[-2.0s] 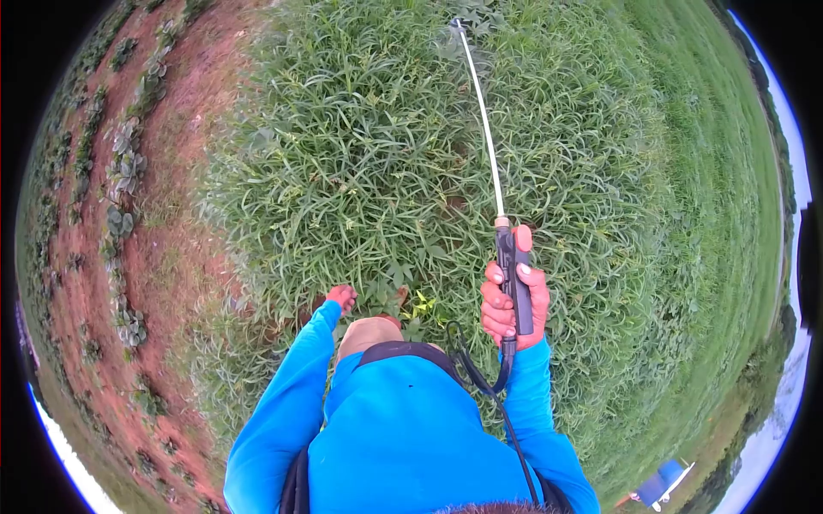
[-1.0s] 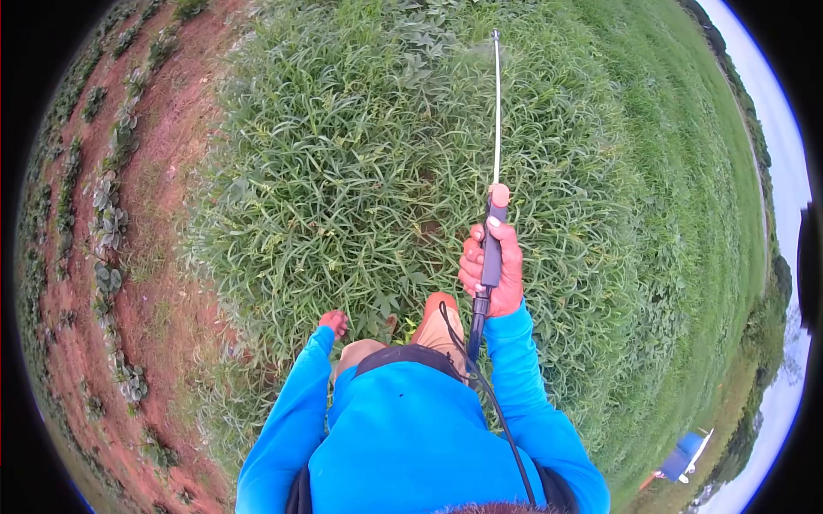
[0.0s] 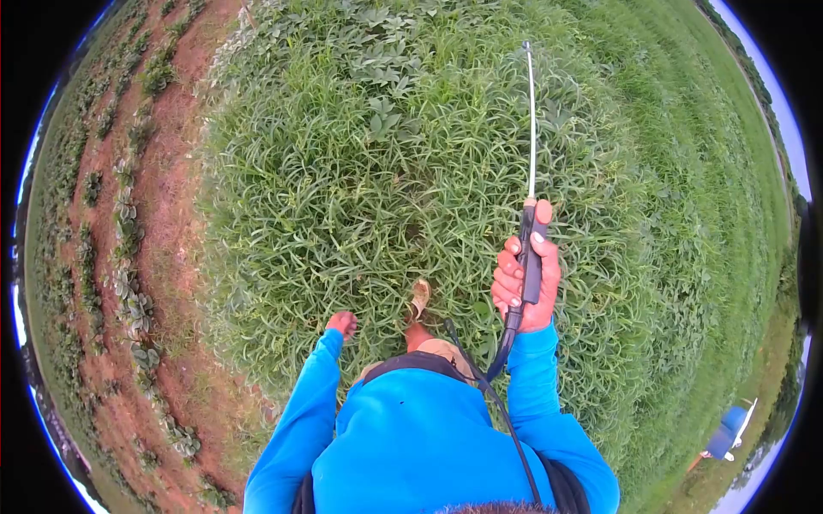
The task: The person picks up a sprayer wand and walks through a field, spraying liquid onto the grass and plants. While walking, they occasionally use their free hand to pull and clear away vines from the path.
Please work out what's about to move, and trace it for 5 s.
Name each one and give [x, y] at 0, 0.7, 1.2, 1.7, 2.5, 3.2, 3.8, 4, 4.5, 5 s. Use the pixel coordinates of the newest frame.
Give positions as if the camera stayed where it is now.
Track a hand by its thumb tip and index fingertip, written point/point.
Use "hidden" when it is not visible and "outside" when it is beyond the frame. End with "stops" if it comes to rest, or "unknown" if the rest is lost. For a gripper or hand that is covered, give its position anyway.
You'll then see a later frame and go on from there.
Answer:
sprayer wand with dark handle and metal lance: [532, 185] [358, 155] [377, 114] [448, 77] [385, 23] [343, 9] outside outside [310, 6] outside
left hand: [350, 313]/[355, 321] [339, 297]/[343, 305] [322, 280]/[328, 287] [335, 250]/[339, 258] [329, 195]/[333, 204] [329, 163]/[333, 171] [329, 140]/[333, 148] [331, 121]/[335, 130] [328, 143]/[333, 152] [324, 146]/[327, 154]
right hand: [541, 236]/[523, 251] [397, 196]/[396, 217] [390, 151]/[391, 169] [440, 114]/[441, 126] [401, 38]/[394, 47] [373, 14]/[365, 24] outside/[407, 4] outside [328, 14]/[329, 21] outside

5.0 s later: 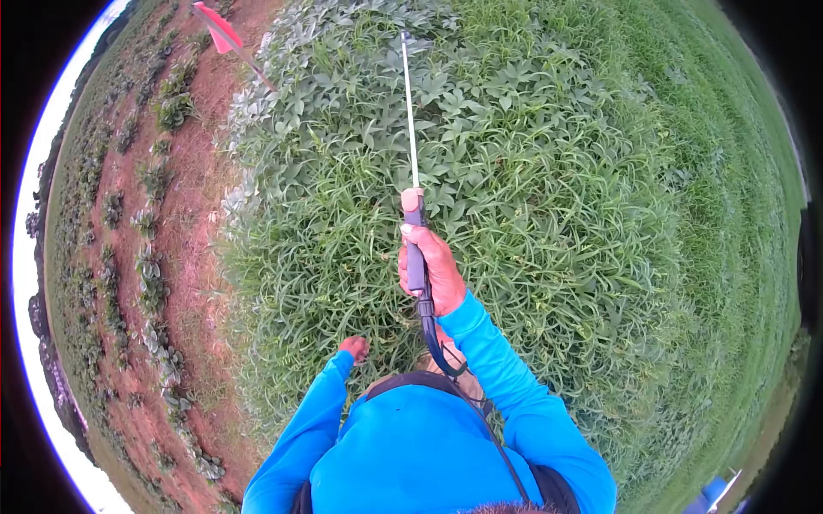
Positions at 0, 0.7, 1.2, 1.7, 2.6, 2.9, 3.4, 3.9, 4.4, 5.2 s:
sprayer wand with dark handle and metal lance: [415, 177] [556, 96] [457, 92] [393, 42] outside outside outside outside outside outside
left hand: [364, 338]/[367, 346] [370, 252]/[373, 262] [356, 256]/[357, 263] [367, 216]/[371, 227] [389, 188]/[391, 198] [382, 170]/[385, 180] [378, 152]/[382, 162] [374, 127]/[378, 135] [377, 131]/[380, 140] [365, 68]/[368, 76]
right hand: [410, 230]/[410, 242] [533, 122]/[522, 135] [452, 133]/[449, 148] [413, 73]/[411, 87] [534, 12]/[527, 20] [487, 9]/[481, 17] outside outside outside outside

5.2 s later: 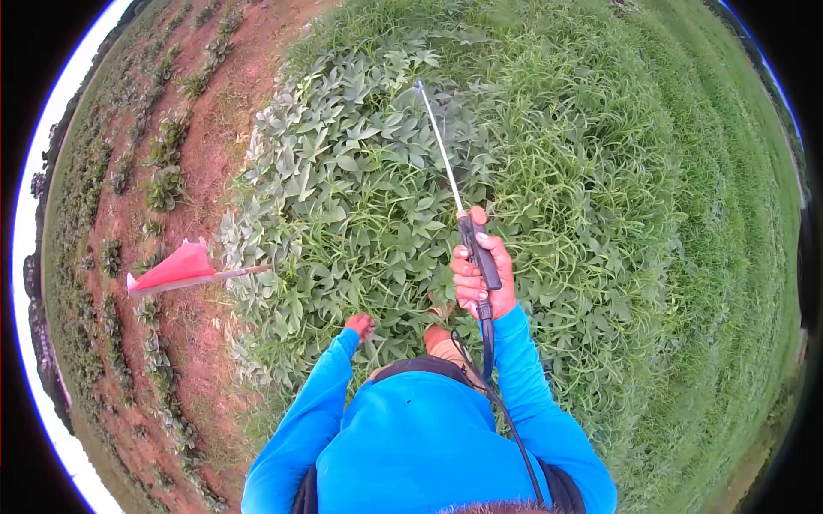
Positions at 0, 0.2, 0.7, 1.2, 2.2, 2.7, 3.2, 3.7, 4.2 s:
sprayer wand with dark handle and metal lance: [457, 197] [431, 168] [554, 138] [690, 166] [545, 80] [420, 18] outside outside [570, 11]
left hand: [369, 317]/[372, 324] [369, 303]/[373, 312] [374, 279]/[375, 288] [377, 256]/[379, 266] [398, 223]/[400, 231] [396, 170]/[398, 179] [391, 157]/[394, 167] [404, 151]/[406, 160] [410, 145]/[411, 153]
right hand: [485, 235]/[469, 255] [466, 207]/[453, 228] [549, 177]/[535, 188] [690, 183]/[676, 182] [565, 113]/[553, 120] [443, 34]/[440, 43] outside/[428, 5] [518, 9]/[509, 14] [578, 26]/[566, 28]

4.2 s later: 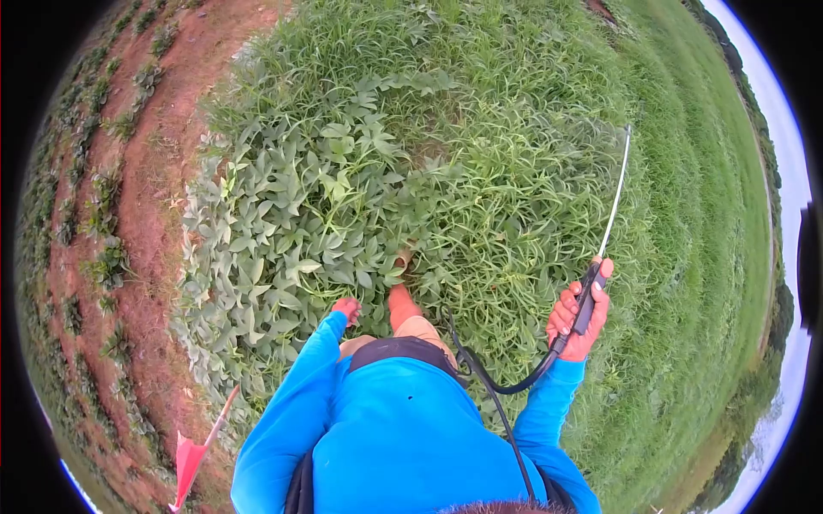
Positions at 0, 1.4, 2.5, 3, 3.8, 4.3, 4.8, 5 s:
sprayer wand with dark handle and metal lance: [603, 244] [354, 207] [408, 213] [409, 216] [389, 220] [410, 237] [400, 184] [436, 148]
left hand: [356, 302]/[358, 308] [220, 169]/[230, 170] [300, 178]/[302, 184] [299, 182]/[300, 188] [260, 165]/[247, 178] [288, 160]/[277, 169] [310, 214]/[312, 222] [354, 249]/[354, 255]
right hand: [600, 285]/[580, 289] [469, 261]/[467, 251] [550, 272]/[552, 259] [550, 275]/[551, 260] [517, 286]/[523, 270] [521, 319]/[533, 306] [492, 277]/[495, 270] [515, 277]/[518, 274]

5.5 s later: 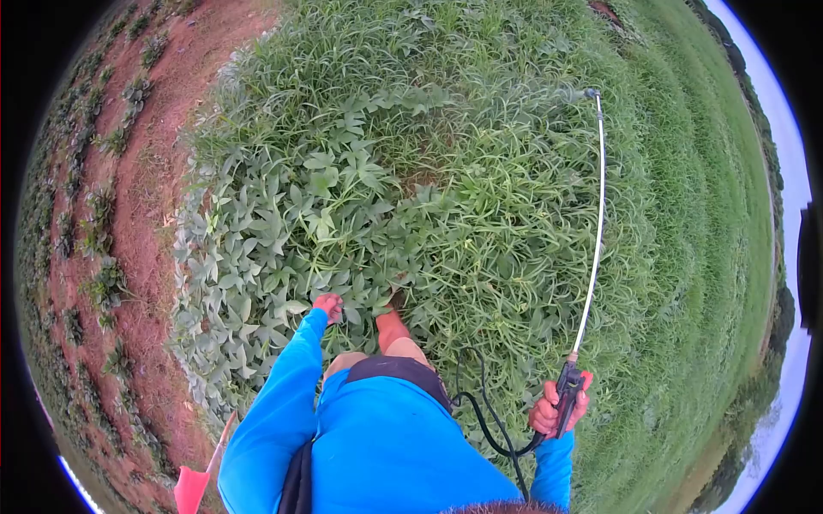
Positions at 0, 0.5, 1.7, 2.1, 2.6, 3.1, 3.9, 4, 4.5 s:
sprayer wand with dark handle and metal lance: [594, 272] [642, 289] [325, 204] [362, 216] [397, 224] [415, 225] [420, 224] [420, 219] [428, 219]
left hand: [337, 297]/[341, 301] [352, 313]/[353, 318] [186, 134]/[207, 139] [225, 133]/[230, 136] [288, 137]/[284, 150] [333, 140]/[330, 150] [348, 137]/[344, 147] [350, 132]/[346, 142] [354, 131]/[352, 140]
right hand: [586, 392]/[557, 402] [614, 345]/[585, 348] [417, 287]/[418, 277] [485, 309]/[489, 292] [511, 327]/[525, 310] [518, 346]/[536, 332] [514, 358]/[535, 346] [514, 357]/[534, 345] [520, 355]/[539, 344]

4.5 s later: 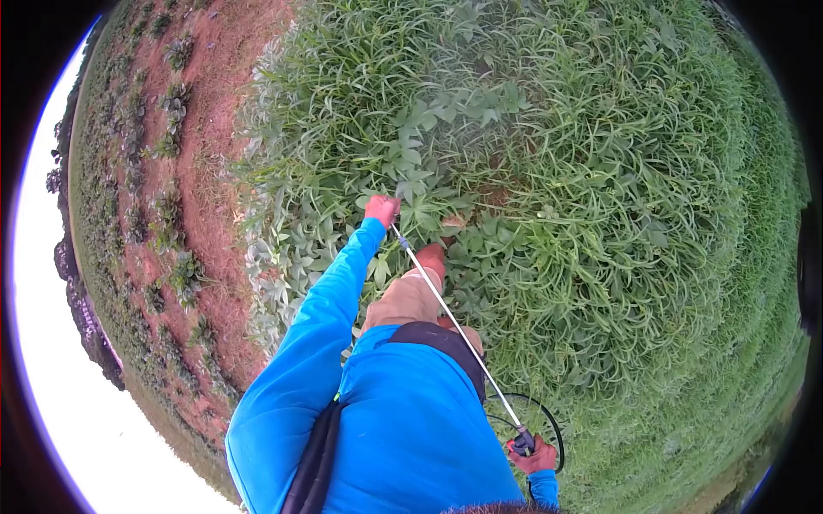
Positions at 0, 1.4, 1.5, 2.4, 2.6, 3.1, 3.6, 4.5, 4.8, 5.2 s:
sprayer wand with dark handle and metal lance: [464, 334] [725, 259] [737, 279] [458, 5] [331, 13] [233, 9] outside hidden hidden hidden
left hand: [397, 202]/[396, 211] [384, 262]/[389, 266] [383, 271]/[387, 275] [396, 212]/[402, 216] [384, 196]/[390, 201] [374, 185]/[381, 191] [373, 185]/[378, 191] [389, 95]/[393, 105] [396, 28]/[402, 39] [379, 45]/[383, 54]
right hand: [511, 454]/[532, 447] [691, 316]/[660, 323] [705, 318]/[674, 324] [509, 76]/[495, 114] [374, 69]/[379, 93] [252, 39]/[267, 47] outside unknown

